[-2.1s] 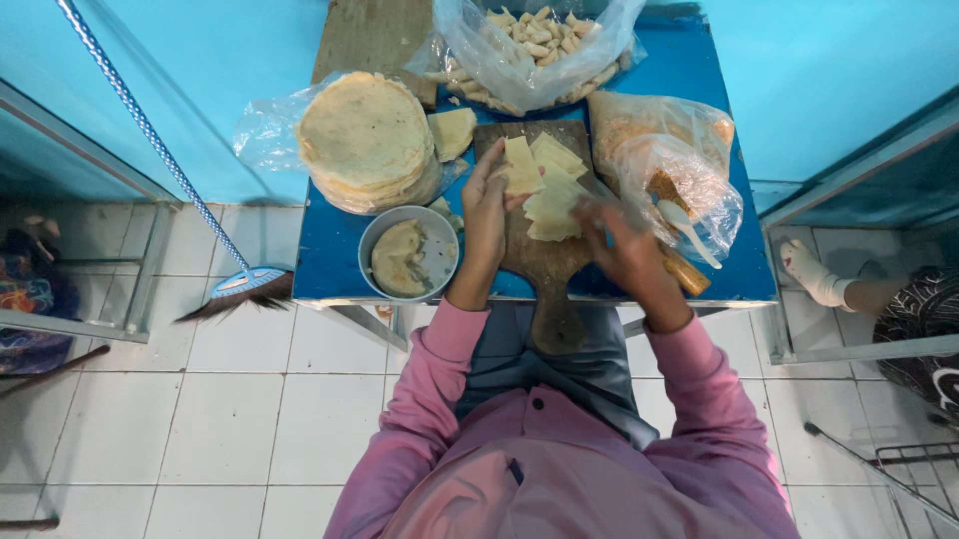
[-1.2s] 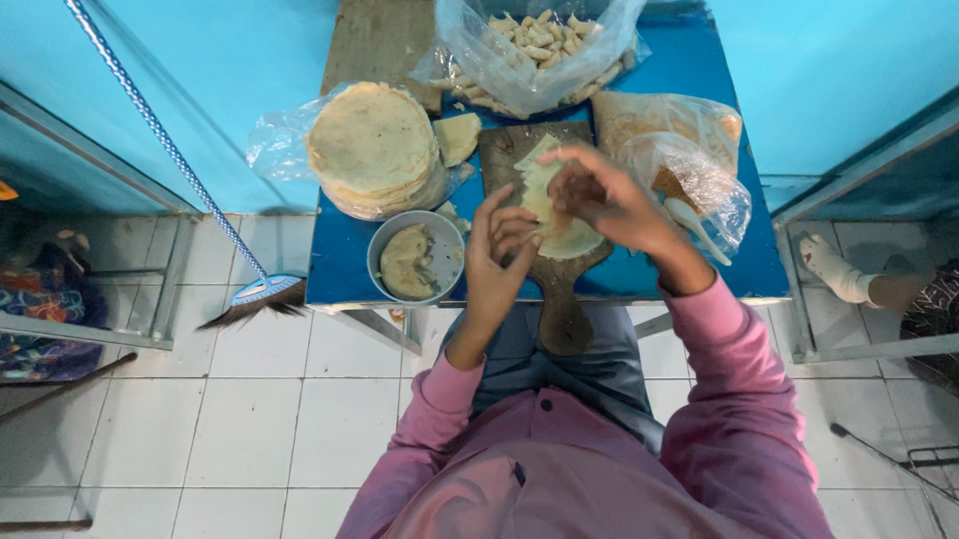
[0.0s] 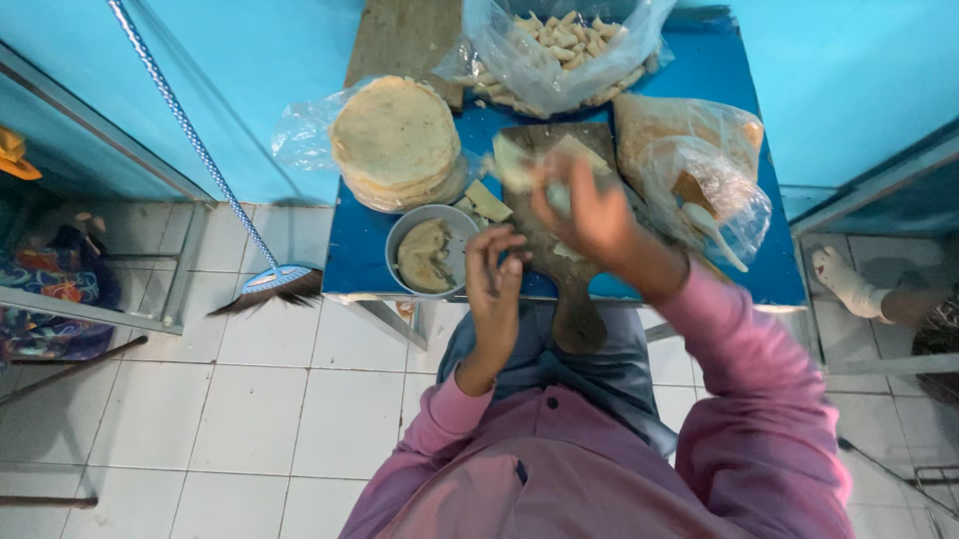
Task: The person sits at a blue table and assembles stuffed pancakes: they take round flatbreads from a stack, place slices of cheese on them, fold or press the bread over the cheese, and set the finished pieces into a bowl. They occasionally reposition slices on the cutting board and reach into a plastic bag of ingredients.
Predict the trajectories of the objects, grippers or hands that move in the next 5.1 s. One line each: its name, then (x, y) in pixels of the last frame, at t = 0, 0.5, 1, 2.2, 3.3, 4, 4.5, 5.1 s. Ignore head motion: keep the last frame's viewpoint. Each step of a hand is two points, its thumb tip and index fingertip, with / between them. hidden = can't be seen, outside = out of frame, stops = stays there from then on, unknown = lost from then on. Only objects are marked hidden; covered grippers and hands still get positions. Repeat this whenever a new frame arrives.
stack of cut pale yellow slices: (514, 162) (551, 264) (551, 282) (514, 338) (557, 321) (544, 322) (537, 318) (511, 344)
left hand: (519, 260)/(504, 230) (540, 289)/(530, 270) (551, 307)/(538, 294) (495, 332)/(494, 308) (556, 339)/(540, 306) (552, 333)/(538, 305) (538, 329)/(525, 308) (501, 342)/(482, 321)
right hand: (541, 188)/(544, 159) (557, 302)/(608, 273) (569, 307)/(598, 294) (594, 259)/(604, 250) (572, 335)/(599, 297) (569, 340)/(587, 289) (550, 362)/(582, 289) (632, 266)/(648, 253)

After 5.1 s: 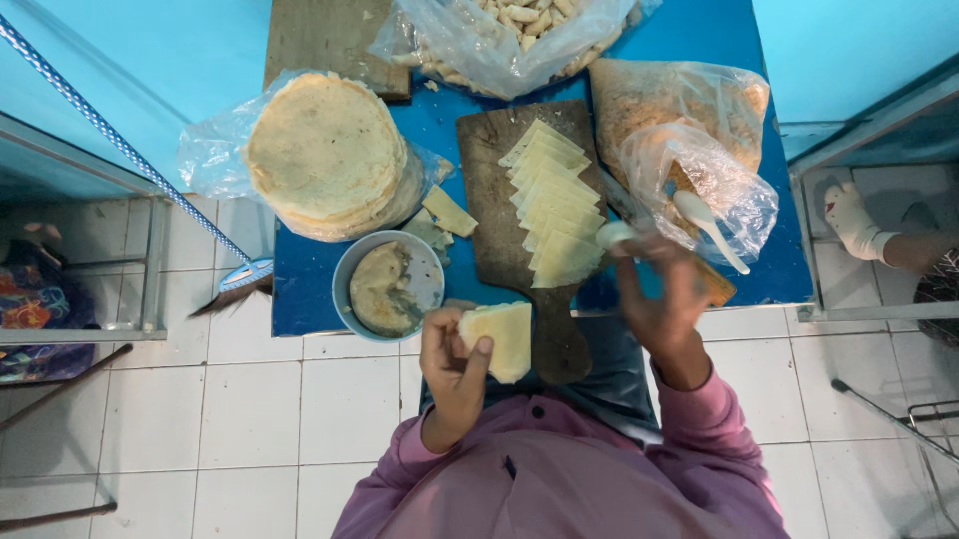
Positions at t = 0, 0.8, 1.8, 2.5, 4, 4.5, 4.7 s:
stack of cut pale yellow slices: (499, 338) (524, 345) (485, 110) stops
small round bowl of paste: (388, 286) (388, 286) (428, 275) (440, 278) stops
single thin pale yellow slice: (614, 237) (561, 274) (561, 274) hidden hidden hidden hidden
left hand: (487, 339)/(466, 319) (512, 354)/(493, 328) (470, 313)/(380, 234) (478, 313)/(394, 248) (490, 310)/(411, 256) (491, 307)/(420, 262) (487, 305)/(413, 254)
right hand: (622, 248)/(638, 239) (550, 374)/(546, 269) (467, 291)/(427, 261) (482, 276)/(458, 269) (504, 278)/(485, 265) (501, 281)/(490, 265) (496, 272)/(458, 259)

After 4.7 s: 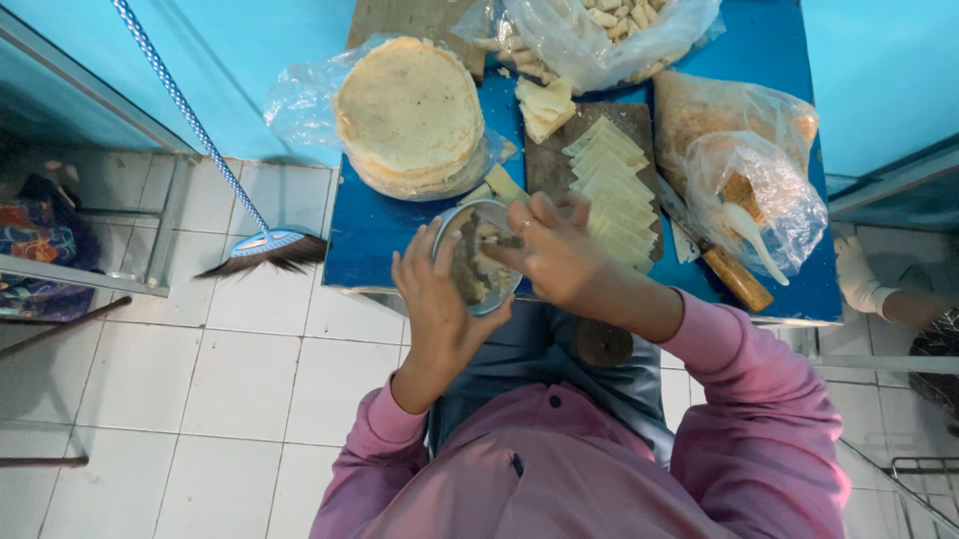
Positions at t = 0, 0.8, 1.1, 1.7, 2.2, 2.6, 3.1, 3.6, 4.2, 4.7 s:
left hand: (511, 299)/(453, 235) (499, 295)/(435, 225) (500, 294)/(439, 228) (502, 297)/(436, 237) (501, 299)/(437, 236) (508, 302)/(448, 244) (510, 304)/(454, 251) (509, 305)/(460, 250) (513, 304)/(466, 249) (514, 303)/(468, 248)
right hand: (523, 268)/(487, 251) (540, 271)/(501, 249) (566, 269)/(519, 260) (557, 271)/(513, 260) (550, 266)/(507, 254) (564, 275)/(523, 258) (551, 263)/(503, 236) (555, 269)/(512, 261) (536, 273)/(514, 258) (536, 268)/(516, 255)

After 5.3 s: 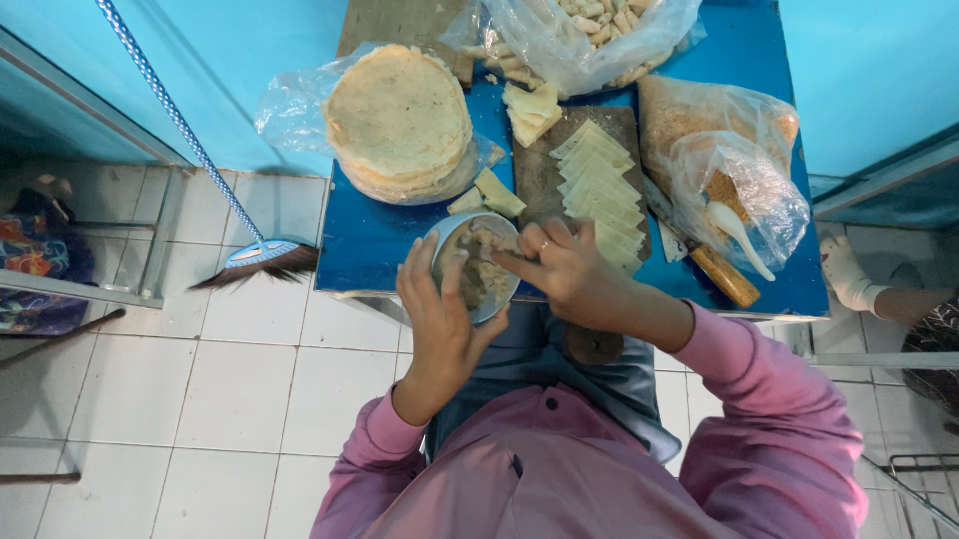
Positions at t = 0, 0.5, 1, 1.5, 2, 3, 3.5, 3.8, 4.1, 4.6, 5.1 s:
small round bowl of paste: (474, 266) (474, 266) (475, 263) (471, 264) (471, 264) (473, 265) (475, 265) (474, 267) (470, 253) (438, 239) (427, 245)
left hand: (506, 307)/(460, 251) (507, 309)/(461, 250) (511, 306)/(464, 248) (508, 305)/(460, 246) (505, 305)/(461, 247) (509, 304)/(460, 246) (508, 307)/(459, 246) (509, 308)/(462, 250) (499, 299)/(450, 222) (460, 276)/(385, 217) (558, 296)/(561, 269)
right hand: (538, 277)/(497, 255) (569, 274)/(523, 260) (543, 271)/(513, 252) (551, 277)/(506, 259) (554, 278)/(521, 264) (549, 283)/(514, 279) (566, 278)/(519, 265) (554, 277)/(516, 252) (550, 292)/(521, 281) (628, 276)/(635, 248) (619, 271)/(621, 240)

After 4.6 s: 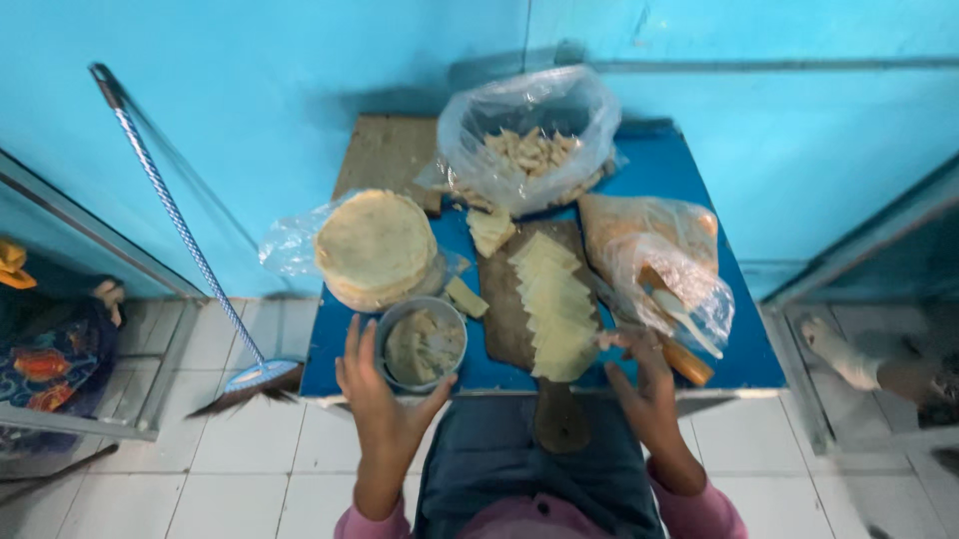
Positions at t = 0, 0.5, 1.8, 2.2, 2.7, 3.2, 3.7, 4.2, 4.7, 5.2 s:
left hand: (446, 379)/(372, 328) (541, 392)/(539, 364) (549, 398)/(550, 354) (543, 391)/(551, 356) (542, 385)/(549, 352) (544, 349)/(539, 310) (544, 349)/(537, 309) (542, 350)/(538, 308) (543, 349)/(537, 307) (549, 336)/(537, 297)
right hand: (609, 368)/(609, 339) (599, 363)/(594, 333) (575, 388)/(552, 340) (567, 365)/(546, 316) (558, 333)/(563, 283) (564, 314)/(544, 292) (563, 342)/(543, 294) (558, 320)/(549, 267) (566, 308)/(557, 274) (557, 309)/(557, 263)

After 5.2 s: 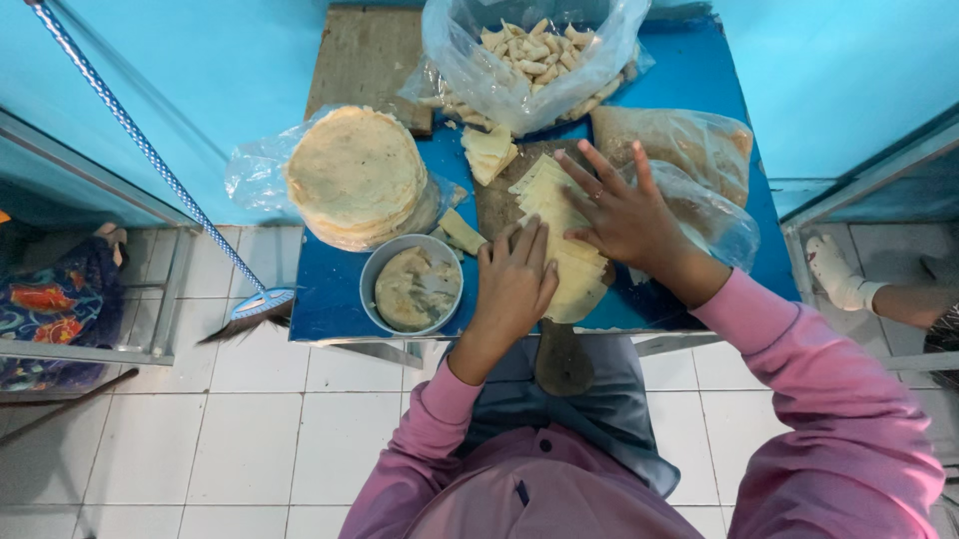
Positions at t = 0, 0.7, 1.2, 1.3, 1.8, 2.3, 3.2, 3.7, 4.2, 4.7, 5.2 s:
white plastic spoon: hidden hidden hidden hidden hidden hidden (688, 242) (685, 227) (682, 212) (690, 223) (711, 252)
left hand: (554, 265)/(542, 224) (554, 267)/(542, 226) (554, 265)/(545, 225) (555, 266)/(545, 225) (555, 266)/(545, 226) (555, 266)/(545, 225) (547, 311)/(524, 302) (529, 302)/(522, 301) (522, 305)/(514, 295) (526, 306)/(514, 293) (526, 312)/(515, 291)
right hand: (563, 237)/(565, 185) (568, 226)/(554, 177) (564, 180)/(540, 176) (560, 199)/(547, 175) (562, 215)/(550, 174) (548, 191)/(555, 140) (694, 259)/(707, 235) (701, 253)/(701, 228) (687, 230)/(698, 212) (703, 223)/(724, 212) (741, 252)/(773, 250)

